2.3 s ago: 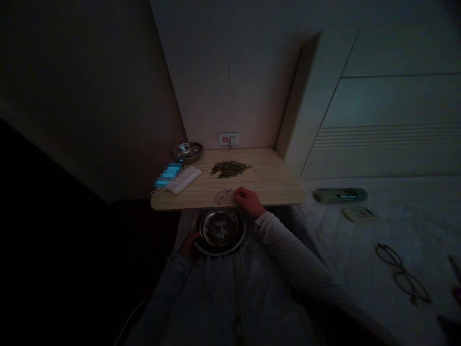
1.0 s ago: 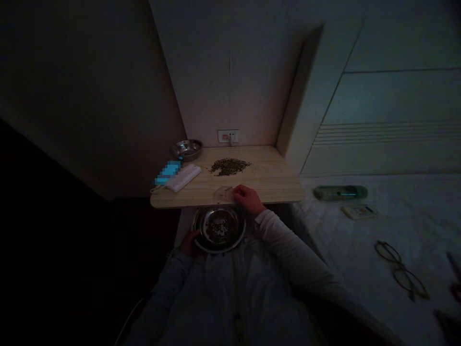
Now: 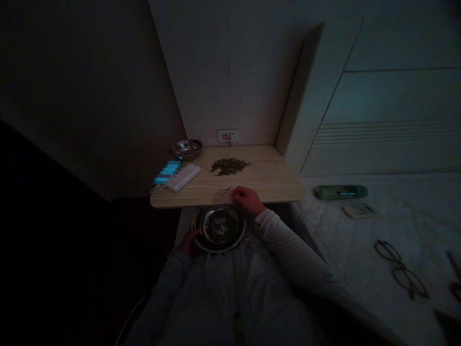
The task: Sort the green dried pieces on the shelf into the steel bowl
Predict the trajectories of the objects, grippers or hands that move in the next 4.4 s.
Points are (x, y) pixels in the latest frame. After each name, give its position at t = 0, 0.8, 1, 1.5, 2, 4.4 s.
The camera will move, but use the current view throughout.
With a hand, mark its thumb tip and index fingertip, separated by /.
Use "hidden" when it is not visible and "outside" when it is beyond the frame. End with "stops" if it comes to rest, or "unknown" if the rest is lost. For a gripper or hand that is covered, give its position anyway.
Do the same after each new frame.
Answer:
clear plastic scraper: (223, 196) (225, 193) (227, 190) (230, 185) stops
right hand: (234, 197)/(233, 196) (236, 195)/(235, 195) (236, 192)/(236, 193) (239, 188)/(238, 188) (243, 184)/(241, 184) (242, 185)/(240, 185)

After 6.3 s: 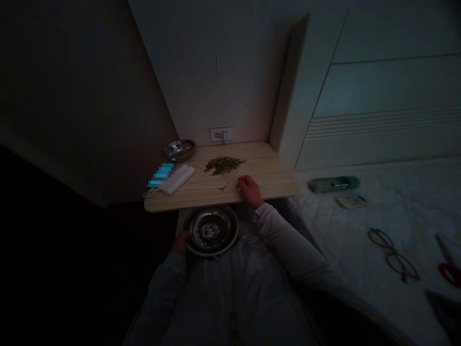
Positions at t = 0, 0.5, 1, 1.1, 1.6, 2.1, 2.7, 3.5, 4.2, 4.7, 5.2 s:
large steel bowl: (211, 230) (220, 225) stops
clear plastic scraper: (229, 180) (229, 180) (229, 178) (229, 178) (227, 180) (226, 183) (226, 186) (227, 188) (226, 189) stops
left hand: (192, 235)/(193, 234) (207, 237)/(209, 231) (205, 234)/(210, 228) (205, 233)/(208, 229) (204, 229)/(205, 228) stops
right hand: (240, 181)/(238, 182) (240, 182)/(238, 182) (241, 180)/(238, 177) (240, 181)/(237, 178) (239, 183)/(235, 180) (238, 184)/(234, 182) (238, 185)/(234, 184) (237, 186)/(237, 189) stops

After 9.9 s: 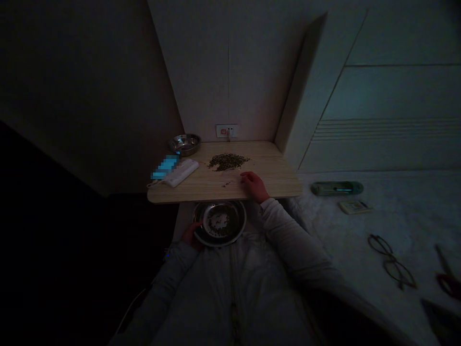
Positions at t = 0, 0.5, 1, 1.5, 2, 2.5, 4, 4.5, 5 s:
clear plastic scraper: (233, 177) (232, 177) (230, 179) (229, 182) (229, 182) (228, 184) (229, 186) stops
small bunch of green dried pieces: (225, 184) (225, 184) (225, 185) (225, 187) (225, 188) (224, 189) (224, 192) stops
right hand: (243, 178)/(240, 176) (243, 180)/(240, 178) (241, 182)/(238, 180) (240, 183)/(237, 182) (240, 183)/(237, 181) (239, 184)/(236, 183) (240, 183)/(238, 184) (240, 184)/(238, 185) (239, 187)/(237, 188)

